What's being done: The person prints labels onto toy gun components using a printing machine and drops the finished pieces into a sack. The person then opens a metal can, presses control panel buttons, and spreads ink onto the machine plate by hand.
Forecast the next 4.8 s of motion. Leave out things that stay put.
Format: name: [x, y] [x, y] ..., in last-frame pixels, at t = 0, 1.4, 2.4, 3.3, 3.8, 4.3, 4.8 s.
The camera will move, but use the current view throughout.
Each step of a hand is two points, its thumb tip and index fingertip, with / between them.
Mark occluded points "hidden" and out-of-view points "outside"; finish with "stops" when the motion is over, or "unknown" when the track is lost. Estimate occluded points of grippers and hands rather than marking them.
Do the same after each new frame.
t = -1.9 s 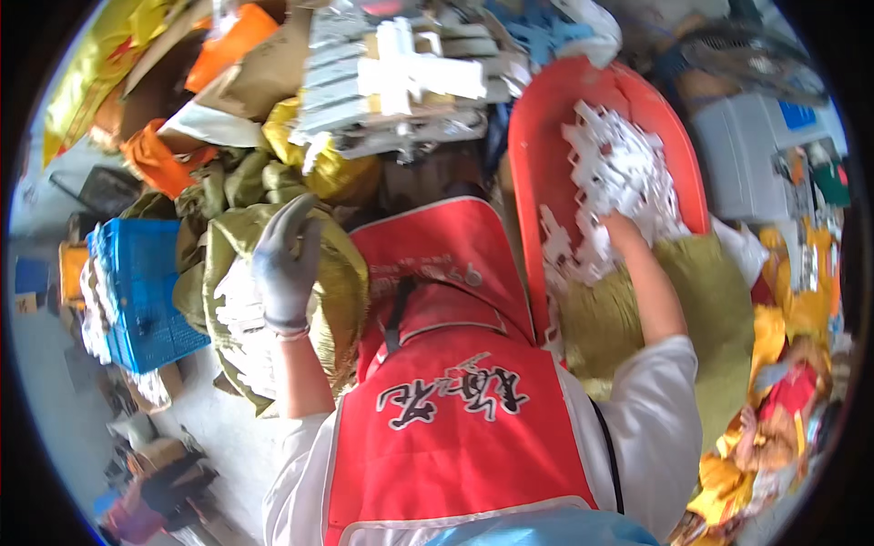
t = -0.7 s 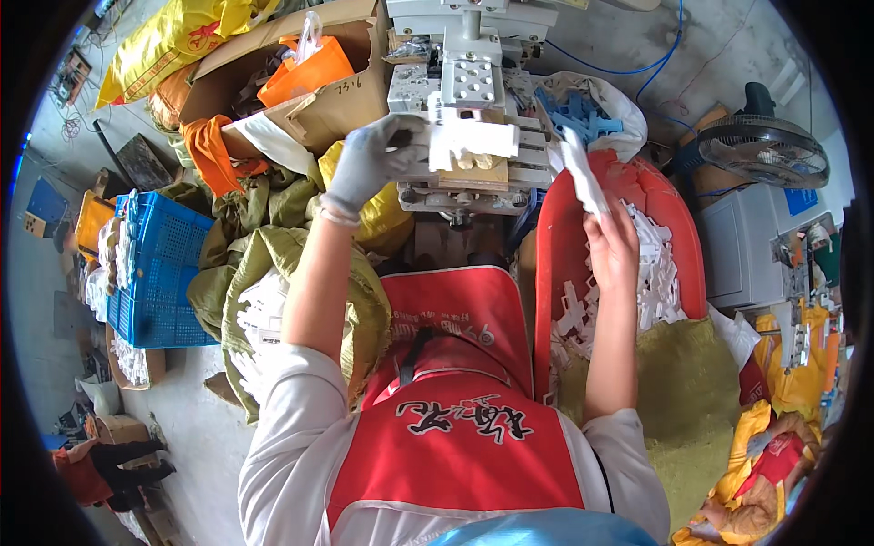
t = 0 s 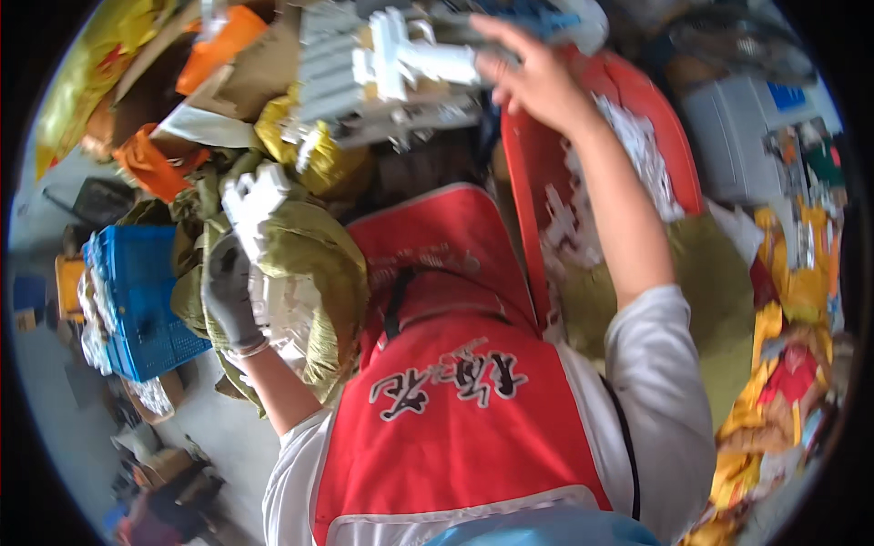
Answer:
white toy gun shell: [407, 57] [407, 57] [407, 57] [221, 243] hidden hidden hidden
white toy gun shell: hidden [590, 179] [578, 144] [402, 60] [410, 60] stops
left hand: [242, 252]/[232, 238] [284, 256]/[272, 251] [375, 81]/[371, 45] [229, 282]/[218, 272] [277, 322]/[255, 310] [378, 319]/[365, 296] [334, 300]/[325, 276]
right hand: [482, 58]/[471, 33] [602, 182]/[602, 174] [601, 173]/[599, 160] [445, 95]/[435, 59] [325, 252]/[331, 228] [407, 209]/[403, 197] [598, 201]/[598, 191]

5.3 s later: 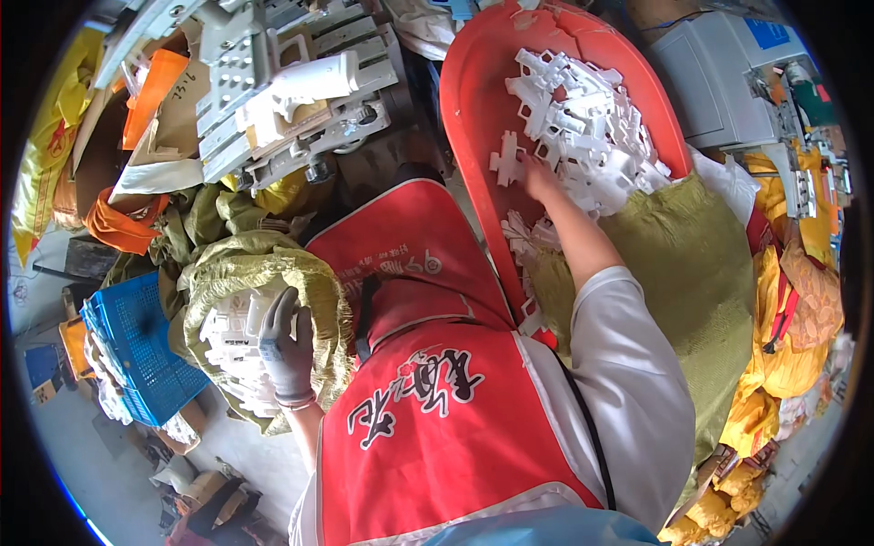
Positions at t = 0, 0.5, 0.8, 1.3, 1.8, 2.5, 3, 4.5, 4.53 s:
white toy gun shell: [289, 90] [289, 90] [289, 90] [208, 107] [198, 217] hidden hidden hidden hidden
white toy gun shell: [509, 160] [526, 146] [538, 109] [275, 76] [254, 91] [285, 86] [285, 86] [228, 76] [216, 88]
white toy gun shell: hidden hidden hidden hidden hidden hidden hidden [469, 38] [444, 34]
left hand: [303, 308]/[293, 287] [237, 223]/[223, 198] [262, 113]/[254, 81] [205, 157]/[196, 140] [204, 268]/[196, 242] [216, 339]/[205, 325] [244, 372]/[233, 363] [229, 121]/[216, 97] [221, 127]/[207, 105]
right hand: [523, 179]/[525, 154] [522, 161]/[530, 141] [556, 130]/[552, 111] [357, 75]/[335, 40] [332, 82]/[283, 54] [515, 83]/[507, 57] [572, 137]/[570, 125] [512, 81]/[497, 50] [491, 70]/[474, 37]

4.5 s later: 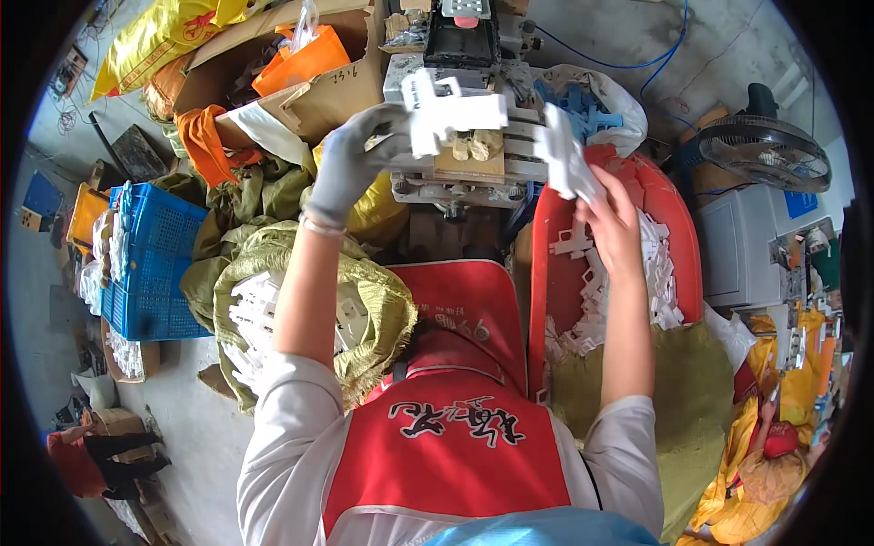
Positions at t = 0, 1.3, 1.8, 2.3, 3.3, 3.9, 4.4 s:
white toy gun shell: [565, 157] [480, 144] [480, 144] [480, 144] [368, 170] [302, 239] hidden
white toy gun shell: hidden hidden hidden [596, 308] [479, 135] [480, 143] [480, 143]
left hand: [403, 138]/[401, 114] [255, 361]/[245, 348] [335, 373]/[330, 358] [355, 260]/[356, 241] [333, 205]/[327, 190] [282, 277]/[279, 263] [256, 346]/[247, 334]
right hand: [594, 197]/[589, 170] [575, 221]/[577, 203] [583, 252]/[581, 236] [604, 308]/[593, 295] [514, 157]/[511, 137] [614, 263]/[620, 252] [582, 267]/[595, 249]

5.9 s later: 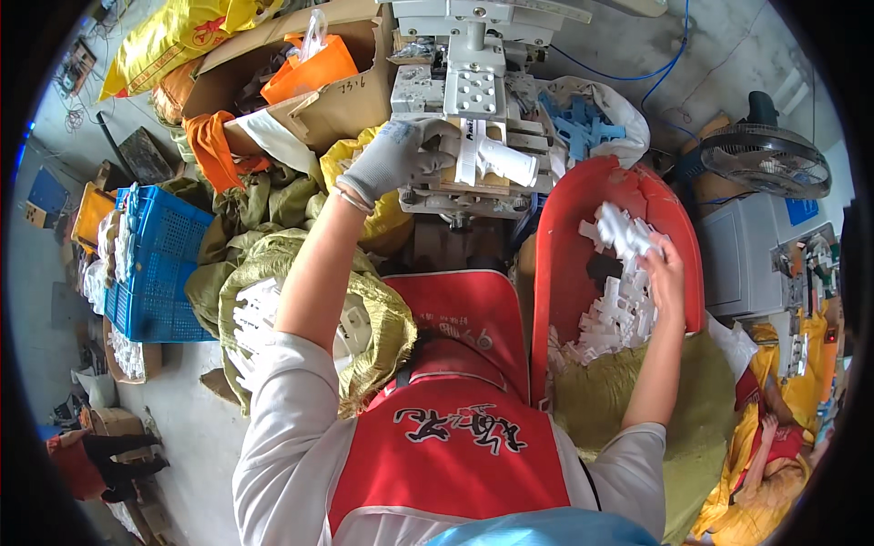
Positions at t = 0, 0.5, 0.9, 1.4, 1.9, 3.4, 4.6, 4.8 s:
white toy gun shell: [488, 156] [380, 173] [327, 231] hidden hidden hidden hidden hidden
white toy gun shell: [625, 235] [493, 142] [478, 150] [478, 150] [478, 150] [478, 150] [285, 260] hidden
white toy gun shell: hidden hidden hidden hidden hidden [615, 204] [483, 153] [483, 153]
left hand: [448, 159]/[453, 134] [348, 209]/[339, 185] [302, 272]/[296, 253] [220, 337]/[214, 322] [272, 309]/[272, 295] [443, 158]/[445, 132] [266, 296]/[261, 280] [238, 338]/[230, 324]
right hand: [646, 251]/[646, 235] [526, 165]/[525, 145] [547, 178]/[542, 153] [631, 260]/[632, 256] [601, 295]/[609, 275] [625, 239]/[626, 219] [589, 269]/[594, 256] [571, 235]/[570, 223]

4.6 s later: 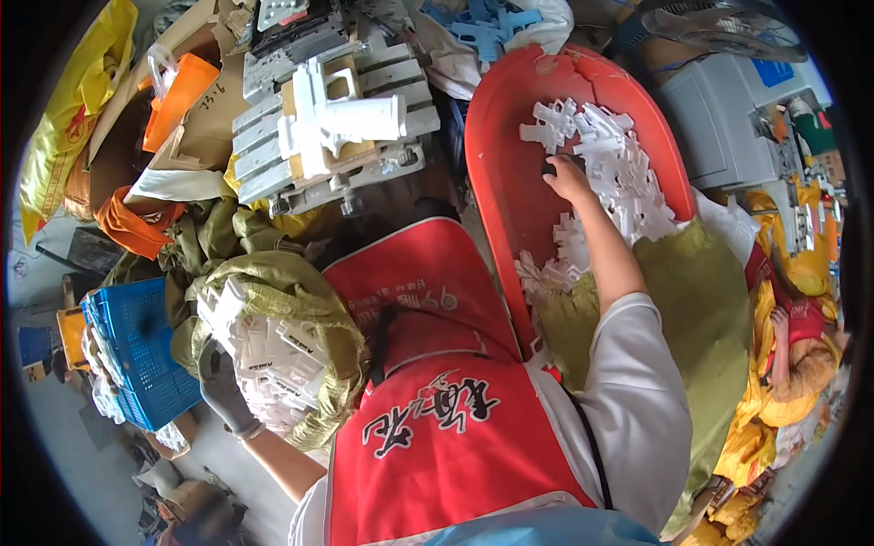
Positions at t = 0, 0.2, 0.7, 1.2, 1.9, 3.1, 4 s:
white toy gun shell: [335, 119] [335, 119] [335, 119] [335, 119] [335, 119] [229, 240] hidden
white toy gun shell: hidden hidden hidden [535, 188] [554, 178] [325, 122] [329, 124]
left hand: [224, 354]/[213, 342] [224, 401]/[212, 392] [241, 420]/[230, 416] [214, 383]/[206, 374] [273, 176]/[266, 146] [230, 277]/[218, 258] [205, 362]/[198, 350]
right hand: [545, 174]/[547, 158] [515, 142]/[510, 129] [534, 166]/[531, 157] [539, 197]/[533, 183] [570, 194]/[574, 172] [389, 139]/[359, 107] [645, 180]/[656, 183]

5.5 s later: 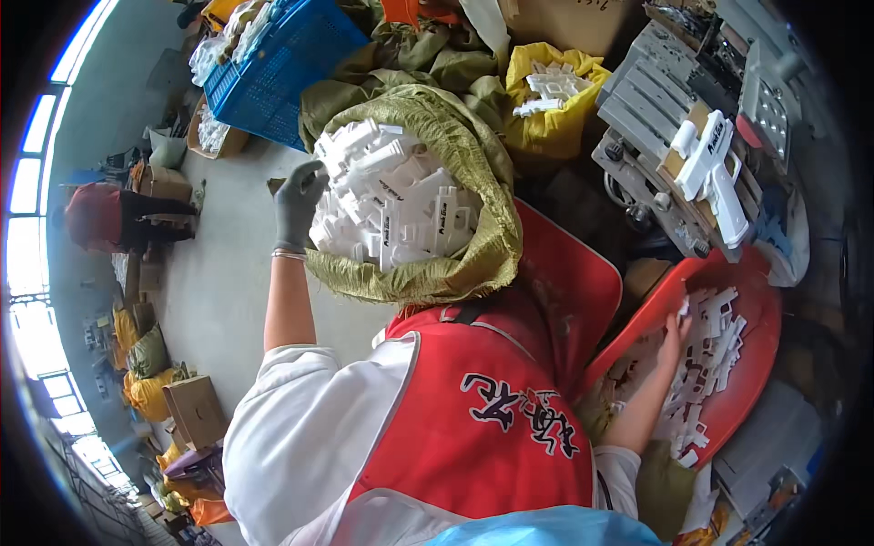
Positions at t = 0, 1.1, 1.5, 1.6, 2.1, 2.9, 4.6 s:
white toy gun shell: [713, 167] [713, 167] [625, 87] [575, 88] [402, 133] hidden hidden
white toy gun shell: [683, 311] [734, 338] [726, 183] [714, 171] [706, 172] [706, 172] [406, 151]
white toy gun shell: hidden hidden hidden hidden [718, 314] [685, 324] [654, 129]
left hand: [326, 177]/[320, 165] [674, 148]/[696, 130] [566, 84]/[568, 61] [518, 96]/[520, 78] [360, 149]/[364, 137] [417, 135]/[422, 120] [371, 170]/[376, 154]
right hand: [673, 317]/[683, 308] [724, 359]/[733, 341] [726, 232]/[750, 198] [712, 222]/[732, 186] [702, 322]/[706, 318] [676, 331]/[681, 326] [657, 325]/[670, 319]

